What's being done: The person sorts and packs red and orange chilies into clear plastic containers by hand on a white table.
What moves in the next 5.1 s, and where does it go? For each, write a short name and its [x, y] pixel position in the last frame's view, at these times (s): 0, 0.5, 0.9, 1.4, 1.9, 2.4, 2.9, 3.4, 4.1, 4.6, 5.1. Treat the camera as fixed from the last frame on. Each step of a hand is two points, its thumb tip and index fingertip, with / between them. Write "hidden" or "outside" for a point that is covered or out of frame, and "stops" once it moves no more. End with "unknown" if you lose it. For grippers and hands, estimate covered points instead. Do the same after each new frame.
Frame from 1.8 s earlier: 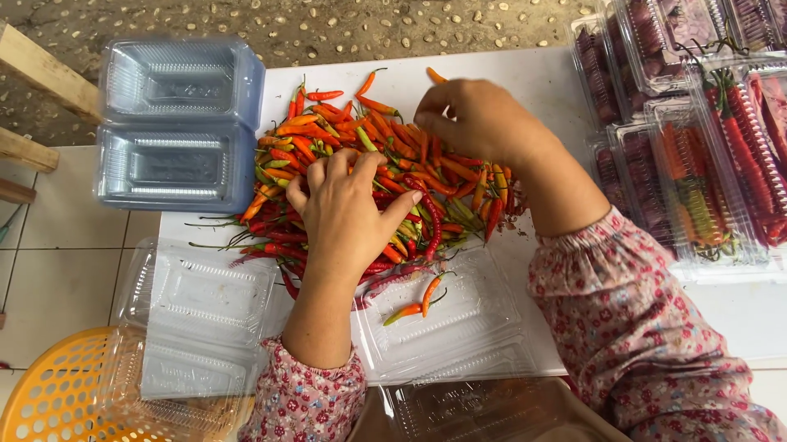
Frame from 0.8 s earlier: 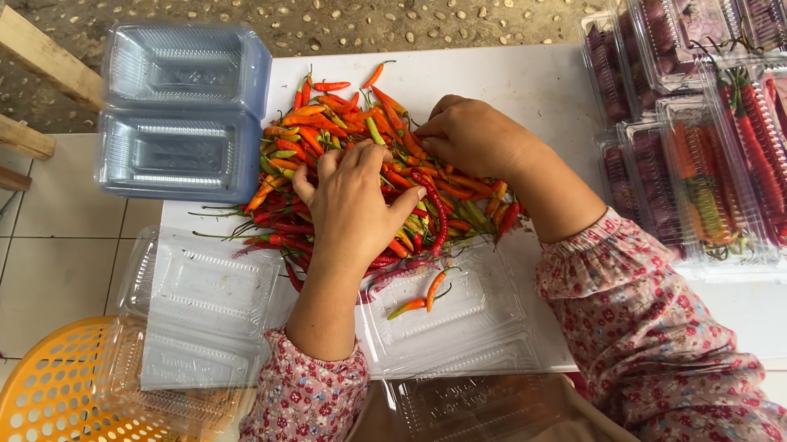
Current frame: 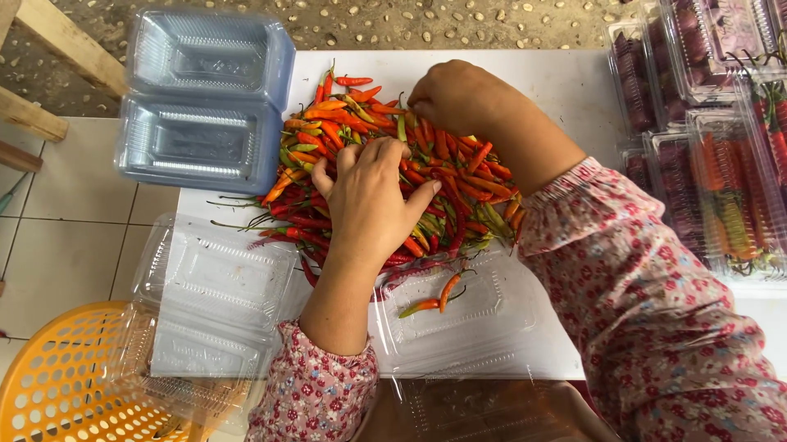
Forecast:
clear plastic clamshell container: [460, 339] [460, 339] [460, 339] [460, 339] [460, 339] [460, 339] [460, 339] [466, 351] [494, 354] [501, 352] [514, 357]
pile of red and orange chilies: [396, 179] [389, 179] [375, 185] [392, 191] [402, 194] [413, 193] [428, 194] [446, 201] [447, 194] stops
left hand: [436, 185]/[405, 159] [411, 166]/[374, 133] [401, 163]/[355, 145] [413, 166]/[367, 150] [434, 181]/[392, 158] [454, 188]/[425, 147] [449, 154]/[436, 144] [438, 140]/[433, 144] [438, 289]/[436, 269] [442, 330]/[424, 289] [445, 306]/[425, 284]
right hand: [416, 104]/[413, 108] [376, 71]/[377, 73] [312, 103]/[306, 101] [350, 127]/[342, 124] [393, 137]/[384, 133] [429, 133]/[432, 133] [449, 122]/[446, 125] [493, 279]/[475, 249] [518, 271]/[510, 255] [566, 218]/[542, 191] [553, 187]/[544, 177]

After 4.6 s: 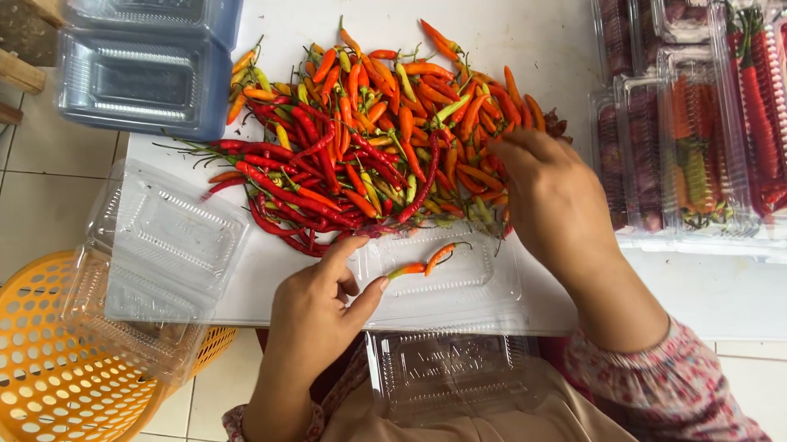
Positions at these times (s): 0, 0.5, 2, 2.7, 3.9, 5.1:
clear plastic clamshell container: [443, 307] [443, 309] [443, 309] [443, 309] [434, 307] [449, 335]
small orange chili: hidden hidden [396, 240] [406, 250] [397, 263] [397, 263]
left hand: [382, 283]/[364, 241] [378, 257]/[358, 234] [394, 251]/[362, 188] [388, 257]/[386, 270] [340, 310]/[359, 292] [357, 405]/[355, 405]
right hand: [517, 170]/[493, 140] [501, 134]/[493, 124] [428, 236]/[435, 207] [451, 257]/[466, 251] [486, 311]/[472, 308] [549, 341]/[516, 342]

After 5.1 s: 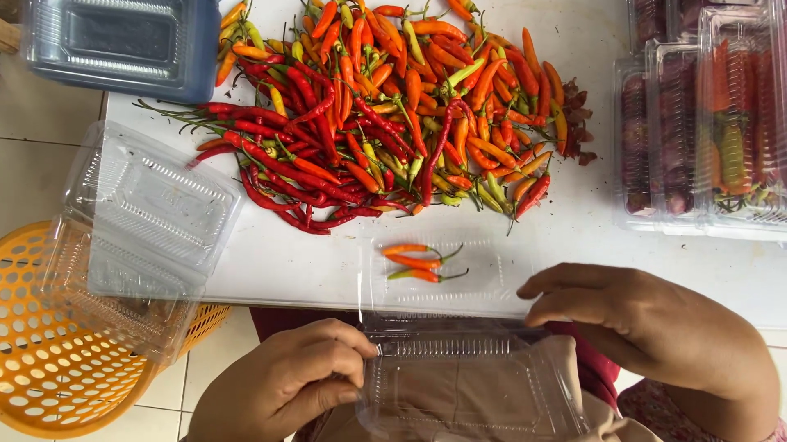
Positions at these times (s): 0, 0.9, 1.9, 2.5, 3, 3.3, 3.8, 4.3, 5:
clear plastic clamshell container: [455, 319] [451, 306] [462, 312] [441, 316] [439, 309] [439, 309] [447, 304] stops
slender orange chili: hidden hidden hidden hidden [430, 223] [402, 271] [407, 275] stops
left hand: [356, 391]/[353, 390] [366, 348]/[368, 338] [356, 375]/[375, 334] [346, 352]/[346, 354] [320, 306]/[341, 301] [389, 275]/[401, 249] [365, 270]/[348, 216] [362, 276]/[358, 208] [391, 241]/[392, 200]
right hand: [561, 327]/[525, 327] [561, 437]/[502, 316] [572, 305]/[550, 274] [486, 151]/[504, 143] [445, 231]/[442, 213] [411, 268]/[396, 252] [435, 277]/[412, 266] [431, 264]/[427, 261] [523, 184]/[521, 160]

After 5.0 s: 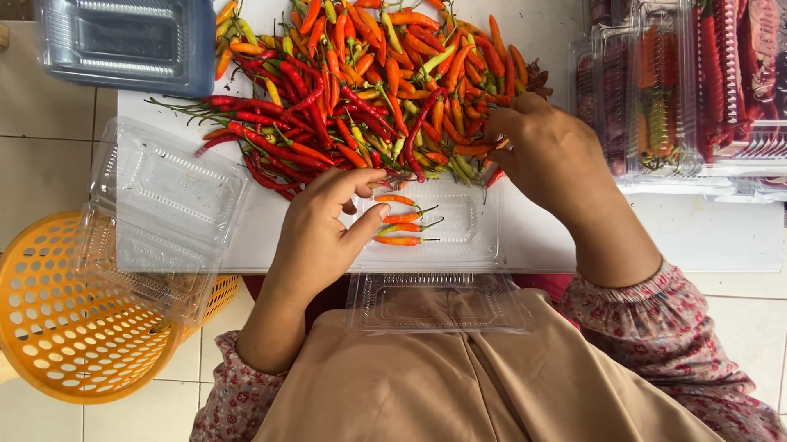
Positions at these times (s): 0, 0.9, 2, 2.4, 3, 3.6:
plump orange chili: [475, 149] [425, 205] [417, 219] [397, 211] stops
left hand: [385, 211]/[384, 176] [415, 222]/[430, 213] [408, 215]/[415, 207] [374, 213]/[377, 204] [386, 217]/[387, 202] [382, 204]/[382, 186]
right hand: [497, 158]/[494, 137] [442, 203]/[440, 196] [433, 225]/[431, 213] [416, 222]/[415, 215] [459, 178]/[456, 169] [468, 150]/[478, 143]

